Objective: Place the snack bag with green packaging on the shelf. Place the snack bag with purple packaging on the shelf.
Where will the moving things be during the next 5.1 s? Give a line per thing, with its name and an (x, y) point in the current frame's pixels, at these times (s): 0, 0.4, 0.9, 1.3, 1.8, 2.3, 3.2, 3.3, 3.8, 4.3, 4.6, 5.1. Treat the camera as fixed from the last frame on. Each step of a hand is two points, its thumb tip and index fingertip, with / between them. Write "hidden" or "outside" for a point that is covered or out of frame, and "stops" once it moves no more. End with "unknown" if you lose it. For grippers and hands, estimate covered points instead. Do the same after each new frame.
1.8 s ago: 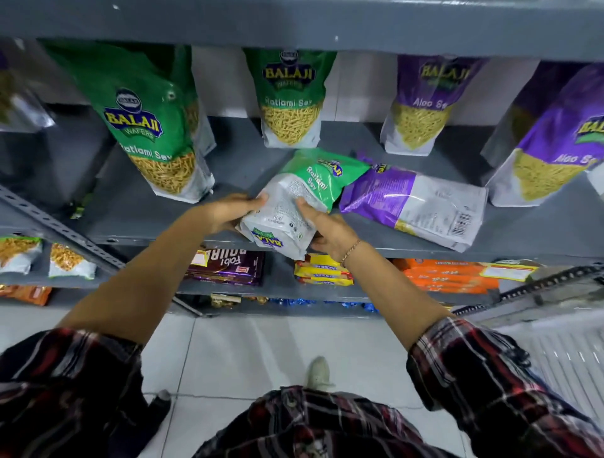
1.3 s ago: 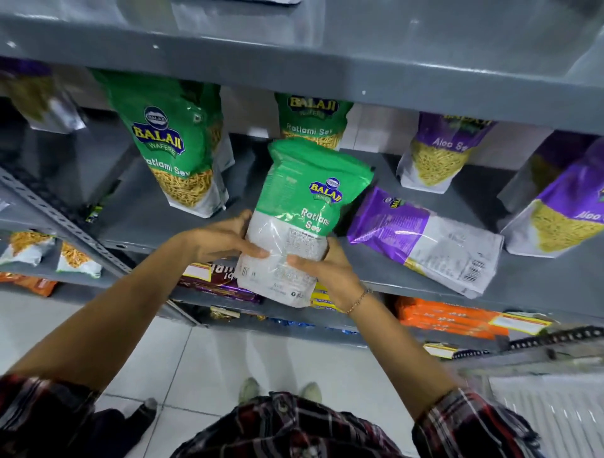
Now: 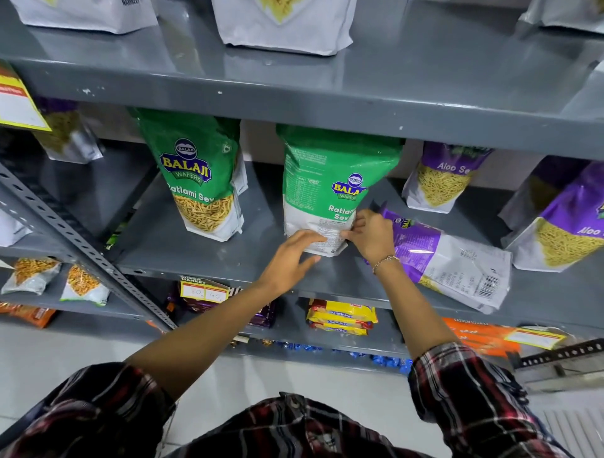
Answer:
green Balaji Ratlami Sev bag: (328, 189) (318, 194) stops
purple Balaji Aloo Sev bag: (447, 261) (447, 261) (447, 261) (447, 261) (447, 261) (440, 260) (474, 210) (474, 209) (483, 207) (481, 211) (473, 205) (471, 211)
left hand: (317, 258)/(323, 239) (313, 252)/(295, 232) (283, 227)/(282, 224) (282, 221)/(283, 222) (353, 286)/(354, 287) (440, 265)/(424, 276) (441, 225)/(436, 217) (438, 223)/(436, 214) (475, 265)/(468, 245) (431, 242)/(425, 233) (421, 228)/(419, 219) (441, 259)/(418, 220)
right hand: (341, 236)/(349, 226) (313, 251)/(307, 247) (343, 235)/(346, 211) (340, 235)/(347, 220) (433, 232)/(436, 224) (467, 240)/(465, 253) (469, 242)/(491, 221) (467, 241)/(488, 221) (464, 258)/(480, 244) (464, 266)/(468, 265) (456, 263)/(474, 229) (457, 264)/(471, 237)

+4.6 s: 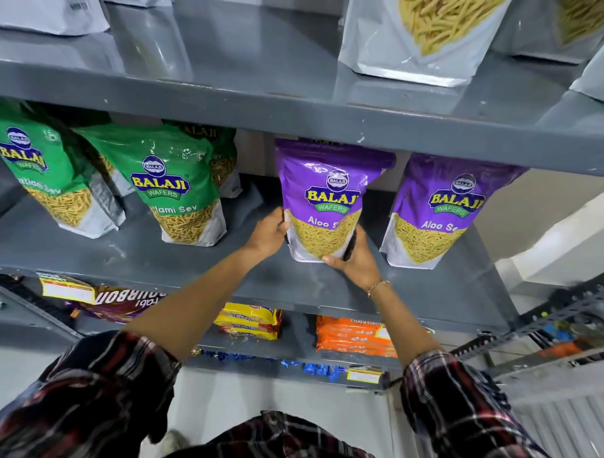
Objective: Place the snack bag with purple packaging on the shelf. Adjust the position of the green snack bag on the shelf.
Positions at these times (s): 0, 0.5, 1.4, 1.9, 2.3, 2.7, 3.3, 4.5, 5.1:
green Balaji Ratlami Sev bag: (170, 185) (170, 185) (170, 185) (170, 185) (170, 185) (170, 185) (170, 185) (170, 185) (169, 199)
purple Balaji Aloo Sev bag: (327, 200) (324, 205) (320, 242) stops
purple Balaji Aloo Sev bag: (444, 210) (444, 210) (444, 210) (444, 210) (429, 208) (450, 224) (454, 248) (447, 292) (447, 292)
left hand: (289, 224)/(292, 216) (309, 255)/(293, 217) (300, 290)/(288, 253) (399, 305)/(397, 296) (405, 250)/(387, 228) (421, 268)/(403, 242) (427, 296)/(409, 269) (147, 230)/(130, 214) (166, 246)/(157, 222)
right hand: (320, 258)/(344, 225) (321, 259)/(342, 234) (317, 300)/(341, 272) (430, 281)/(439, 276) (439, 256)/(451, 237) (454, 281)/(466, 261) (465, 311)/(478, 286) (195, 237)/(214, 223) (188, 248)/(212, 227)

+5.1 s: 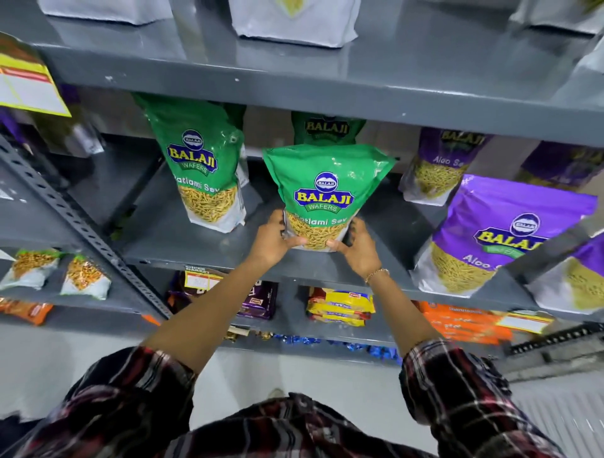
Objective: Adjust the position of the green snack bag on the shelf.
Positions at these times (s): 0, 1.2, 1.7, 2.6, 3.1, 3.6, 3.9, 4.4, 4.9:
green Balaji Ratlami Sev bag: (323, 196) (315, 223) (315, 223) (315, 223) (315, 223) (315, 223) (315, 223) (315, 223) (321, 222)
green Balaji Ratlami Sev bag: (198, 162) (198, 162) (221, 166) (204, 187) (196, 188) (188, 189) (187, 188) (180, 198) (180, 198)
left hand: (306, 241)/(289, 218) (200, 220)/(179, 211) (198, 220)/(184, 197) (181, 257)/(160, 218) (187, 262)/(175, 226) (186, 264)/(176, 229) (187, 263)/(177, 229) (178, 267)/(142, 233) (313, 287)/(278, 231)
right hand: (327, 242)/(342, 222) (229, 249)/(232, 247) (217, 215)/(236, 201) (194, 239)/(222, 215) (212, 182)/(227, 194) (197, 141)/(209, 134) (150, 139)/(162, 130) (178, 138)/(200, 121) (321, 188)/(333, 162)

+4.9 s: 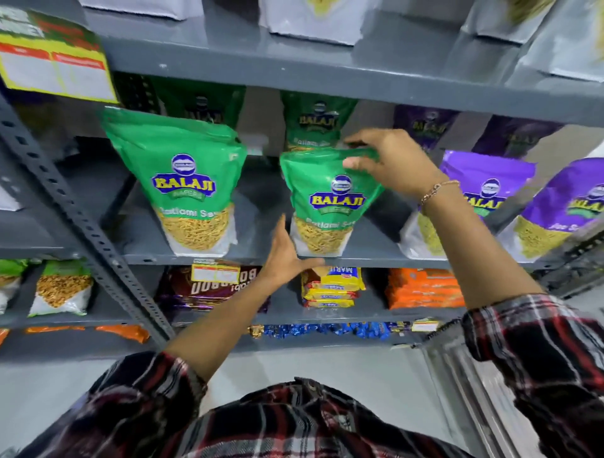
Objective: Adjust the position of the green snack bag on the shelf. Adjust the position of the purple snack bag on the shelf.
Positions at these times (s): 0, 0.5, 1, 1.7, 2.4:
green Balaji Ratlami Sev bag: (330, 200) (328, 195) (335, 198) (317, 198) (317, 198)
purple Balaji Aloo Sev bag: (477, 194) (477, 194) (477, 194) (447, 203) (449, 203)
left hand: (324, 261)/(283, 216) (313, 253)/(295, 237) (315, 258)/(288, 237) (445, 257)/(411, 235) (444, 259)/(407, 227)
right hand: (341, 164)/(345, 143) (340, 141)/(341, 139) (364, 143)/(366, 129) (512, 172)/(508, 158) (523, 161)/(516, 151)

